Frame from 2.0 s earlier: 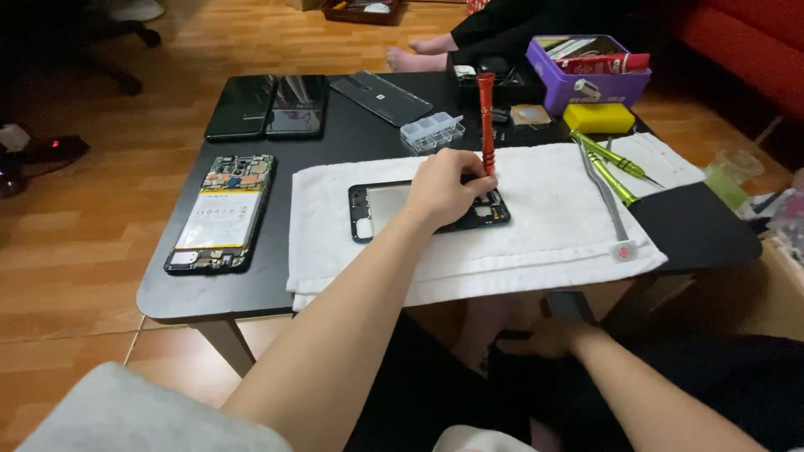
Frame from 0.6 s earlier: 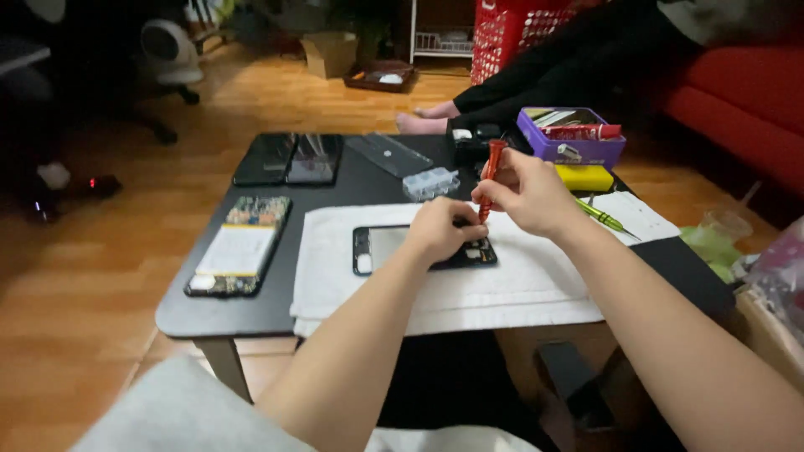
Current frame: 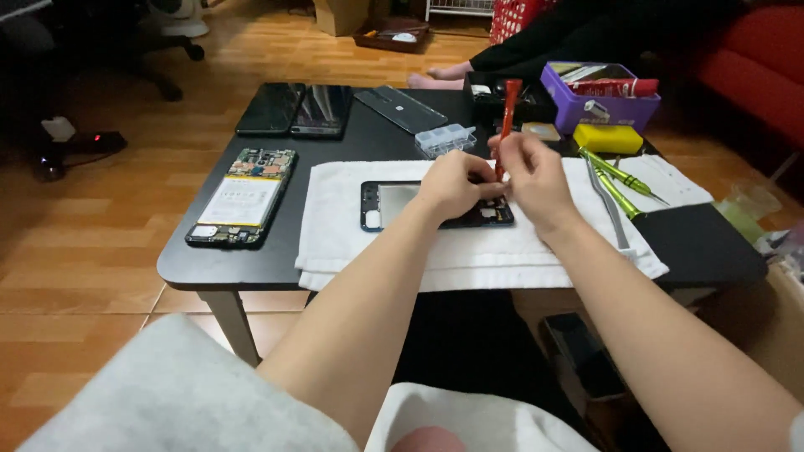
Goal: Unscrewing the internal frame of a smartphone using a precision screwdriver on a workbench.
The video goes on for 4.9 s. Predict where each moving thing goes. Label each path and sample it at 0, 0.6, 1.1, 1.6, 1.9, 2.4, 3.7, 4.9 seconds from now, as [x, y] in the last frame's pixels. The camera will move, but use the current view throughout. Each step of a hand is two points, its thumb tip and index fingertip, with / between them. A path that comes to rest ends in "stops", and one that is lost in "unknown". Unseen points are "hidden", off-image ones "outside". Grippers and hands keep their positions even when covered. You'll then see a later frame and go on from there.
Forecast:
red precision screwdriver: [506, 129] [514, 133] [502, 131] [502, 134] [498, 136] [498, 135] [484, 136] [485, 135]
right hand: [506, 137]/[493, 140] [493, 153]/[508, 156] [490, 157]/[496, 155] [502, 153]/[482, 156] [503, 152]/[494, 155] [491, 152]/[485, 154] [495, 154]/[483, 155] [495, 158]/[485, 156]

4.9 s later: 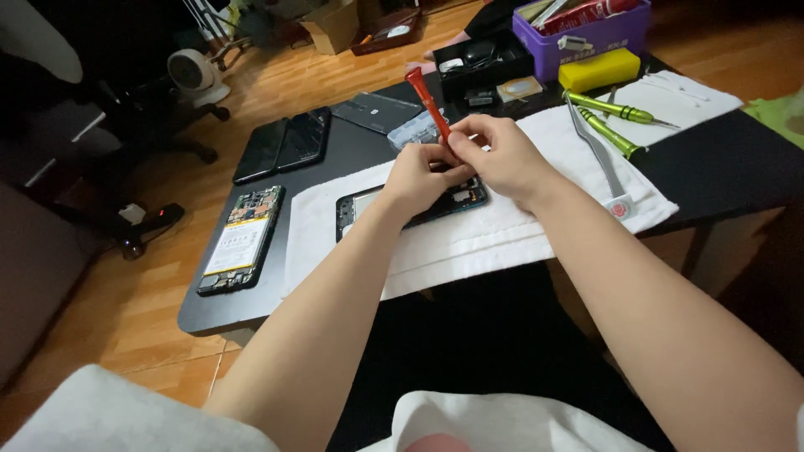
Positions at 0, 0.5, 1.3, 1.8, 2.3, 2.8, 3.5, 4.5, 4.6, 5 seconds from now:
red precision screwdriver: [436, 117] [438, 114] [455, 111] [450, 112] [449, 113] [445, 112] [474, 111] [454, 117] [462, 113] [449, 119]
left hand: [475, 173]/[467, 171] [474, 171]/[468, 170] [467, 156]/[472, 159] [466, 159]/[461, 151] [474, 163]/[472, 151] [441, 159]/[446, 115] [478, 45]/[466, 86] [455, 54]/[439, 89] [464, 53]/[443, 86] [439, 53]/[432, 92]
right hand: [449, 137]/[442, 138] [448, 137]/[441, 138] [446, 146]/[462, 134] [444, 149]/[464, 139] [436, 140]/[447, 131] [439, 150]/[455, 140] [456, 152]/[455, 156] [446, 155]/[451, 150] [446, 151]/[447, 149] [443, 148]/[432, 133]

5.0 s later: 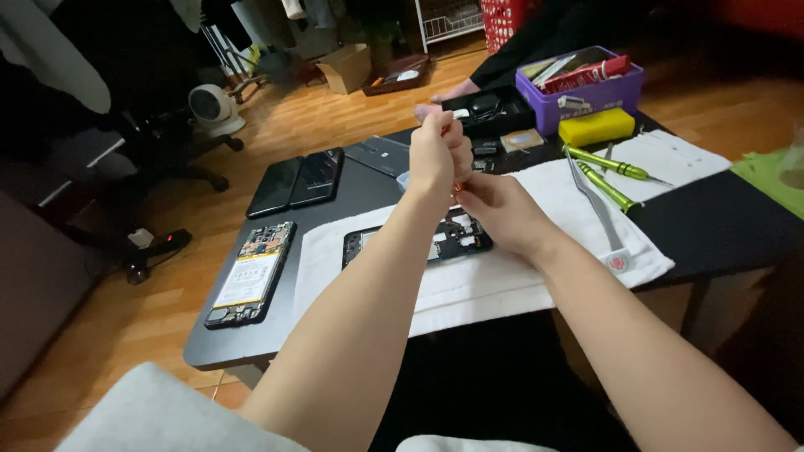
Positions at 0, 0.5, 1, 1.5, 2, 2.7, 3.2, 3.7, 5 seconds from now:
red precision screwdriver: [456, 169] [466, 168] [453, 165] [433, 182] [531, 147] [586, 144] [589, 148] [577, 144] [559, 150]
left hand: [449, 111]/[441, 145] [466, 114]/[456, 143] [452, 112]/[442, 140] [413, 139]/[416, 166] [422, 163]/[460, 192] [463, 182]/[473, 168] [495, 182]/[482, 168] [415, 191]/[422, 187] [416, 196]/[426, 191]
right hand: [450, 196]/[440, 181] [456, 199]/[458, 190] [454, 186]/[444, 181] [453, 198]/[446, 190] [508, 160]/[515, 153] [557, 153]/[564, 148] [559, 156]/[566, 145] [548, 156]/[554, 146] [531, 163]/[538, 152]

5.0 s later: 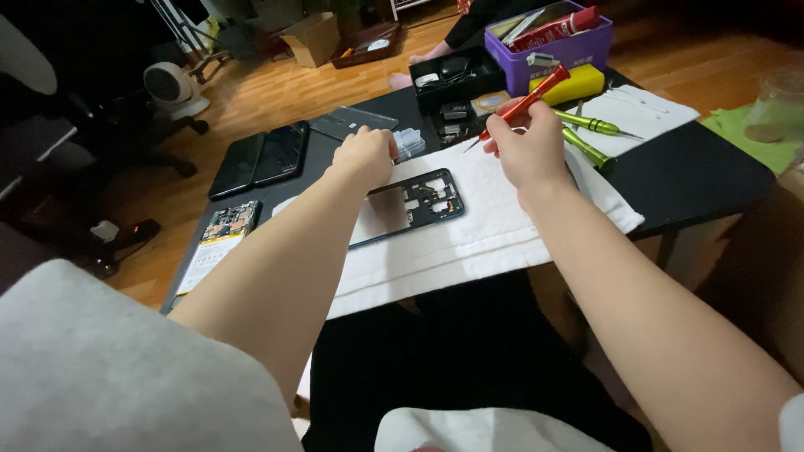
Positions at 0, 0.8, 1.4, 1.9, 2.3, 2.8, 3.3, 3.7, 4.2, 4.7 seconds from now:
red precision screwdriver: [520, 105] [517, 107] [503, 107] [489, 108] [480, 107] [472, 111] [463, 116] [461, 110] [464, 102] [434, 132]
left hand: [382, 165]/[392, 160] [392, 159]/[391, 155] [386, 160]/[390, 152] [430, 177]/[435, 174] [434, 178]/[436, 176] [437, 183]/[434, 180] [432, 184]/[433, 189] [424, 192]/[435, 184] [399, 160]/[397, 177] [383, 155]/[399, 155]
right hand: [493, 121]/[500, 109] [492, 126]/[496, 112] [473, 118]/[479, 120] [457, 116]/[464, 123] [449, 119]/[459, 123] [437, 128]/[451, 129] [434, 133]/[447, 136] [438, 123]/[449, 129] [440, 99]/[445, 107] [385, 139]/[396, 134]

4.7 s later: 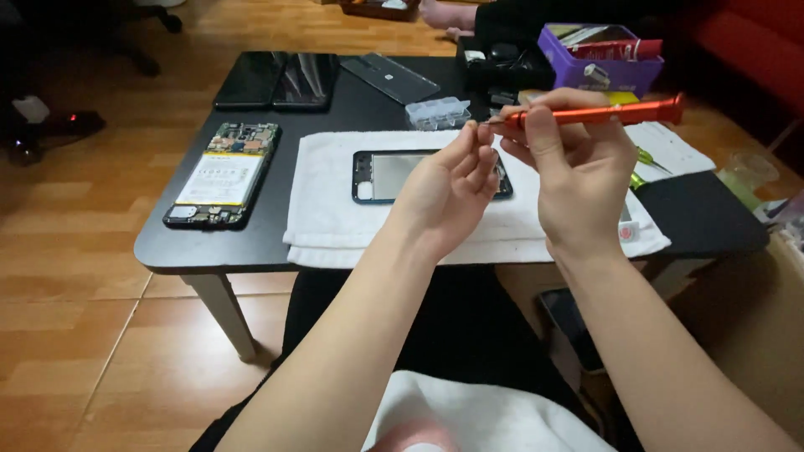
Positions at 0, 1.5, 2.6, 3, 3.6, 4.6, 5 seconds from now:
red precision screwdriver: [588, 116] [595, 95] [538, 111] [527, 114] [525, 116] [529, 115] [531, 113]
left hand: [472, 123]/[485, 127] [479, 129]/[488, 135] [472, 176]/[502, 178] [469, 184]/[500, 183] [468, 188]/[499, 185] [517, 174]/[501, 168] [513, 179]/[505, 176]
right hand: [532, 107]/[535, 105] [543, 87]/[540, 95] [506, 127]/[513, 131] [504, 134]/[509, 138] [499, 139]/[505, 141] [491, 141]/[517, 151] [517, 123]/[567, 46]

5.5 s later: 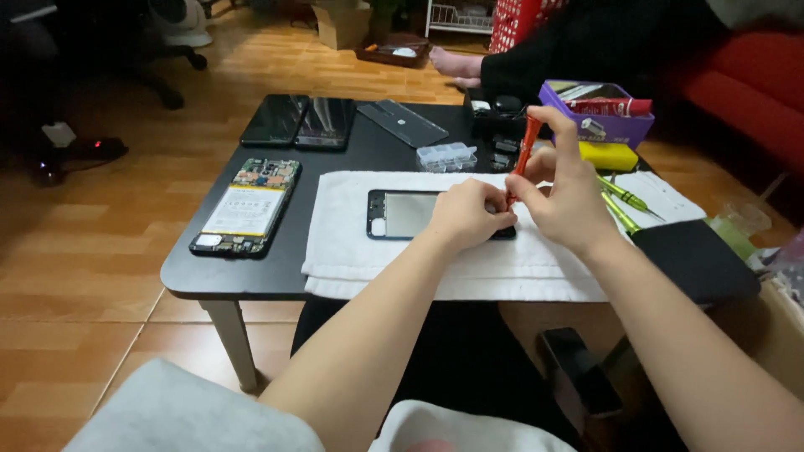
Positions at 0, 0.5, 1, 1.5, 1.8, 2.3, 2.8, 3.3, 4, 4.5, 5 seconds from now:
left hand: [514, 217]/[508, 216] [511, 221]/[507, 215] [512, 222]/[508, 216] [512, 223]/[509, 217] [509, 222]/[507, 218] [508, 221]/[508, 220] [506, 222]/[506, 218] [502, 215]/[511, 211] [463, 205]/[466, 186] stops
right hand: [512, 180]/[532, 109] [512, 190]/[533, 110] [516, 191]/[536, 111] [523, 191]/[543, 113] [517, 195]/[545, 114] [504, 195]/[537, 116] [498, 190]/[536, 114] [505, 187]/[532, 110] [502, 187]/[530, 107] [502, 191]/[520, 202] [477, 177]/[524, 167]

